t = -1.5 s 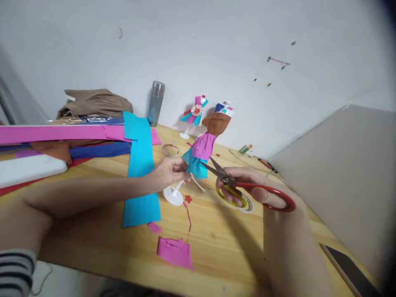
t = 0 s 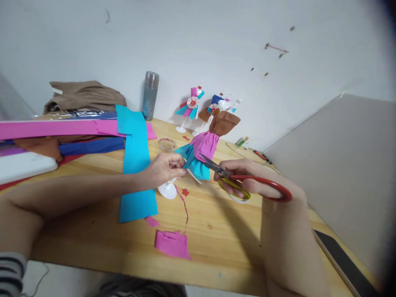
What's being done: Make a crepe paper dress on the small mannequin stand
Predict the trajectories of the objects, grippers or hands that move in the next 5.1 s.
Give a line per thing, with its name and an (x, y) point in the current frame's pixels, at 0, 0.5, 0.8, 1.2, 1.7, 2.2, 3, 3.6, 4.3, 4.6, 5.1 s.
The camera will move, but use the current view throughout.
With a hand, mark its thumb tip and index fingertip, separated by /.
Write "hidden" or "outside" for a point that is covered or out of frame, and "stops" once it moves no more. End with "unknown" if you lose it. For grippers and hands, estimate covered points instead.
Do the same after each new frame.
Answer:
small mannequin stand with brown, pink and blue paper dress: (205, 147) (205, 147) (204, 147) (202, 145) (200, 142) (200, 142) (201, 143) (201, 143) (191, 138) (192, 133) (186, 132)
scissors with red and yellow handles: (231, 176) (230, 177) (230, 176) (230, 176) (230, 174) (229, 175) (228, 175) (228, 174) (213, 193) (210, 181) (223, 159)
left hand: (188, 173)/(180, 171) (188, 173)/(180, 171) (188, 173)/(180, 171) (190, 170)/(180, 169) (190, 167)/(180, 166) (190, 167)/(181, 167) (190, 168)/(181, 168) (189, 168)/(180, 168) (187, 164)/(177, 162) (185, 159)/(172, 155) (183, 157)/(174, 158)

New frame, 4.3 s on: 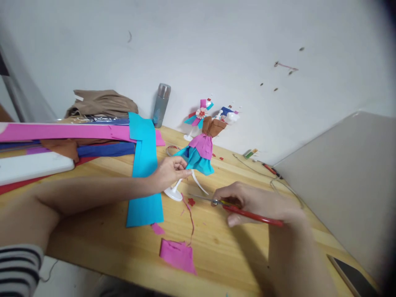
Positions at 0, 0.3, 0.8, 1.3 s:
small mannequin stand with brown, pink and blue paper dress: (201, 148) (202, 142) (197, 141) (197, 132)
scissors with red and yellow handles: (222, 205) (218, 192) (233, 170) (229, 159)
left hand: (195, 173)/(185, 170) (194, 167)/(181, 163) (192, 165)/(183, 166) (191, 156)/(183, 160)
right hand: (225, 228)/(222, 213) (214, 205)/(226, 201) (241, 182)/(221, 175) (217, 161)/(220, 149)

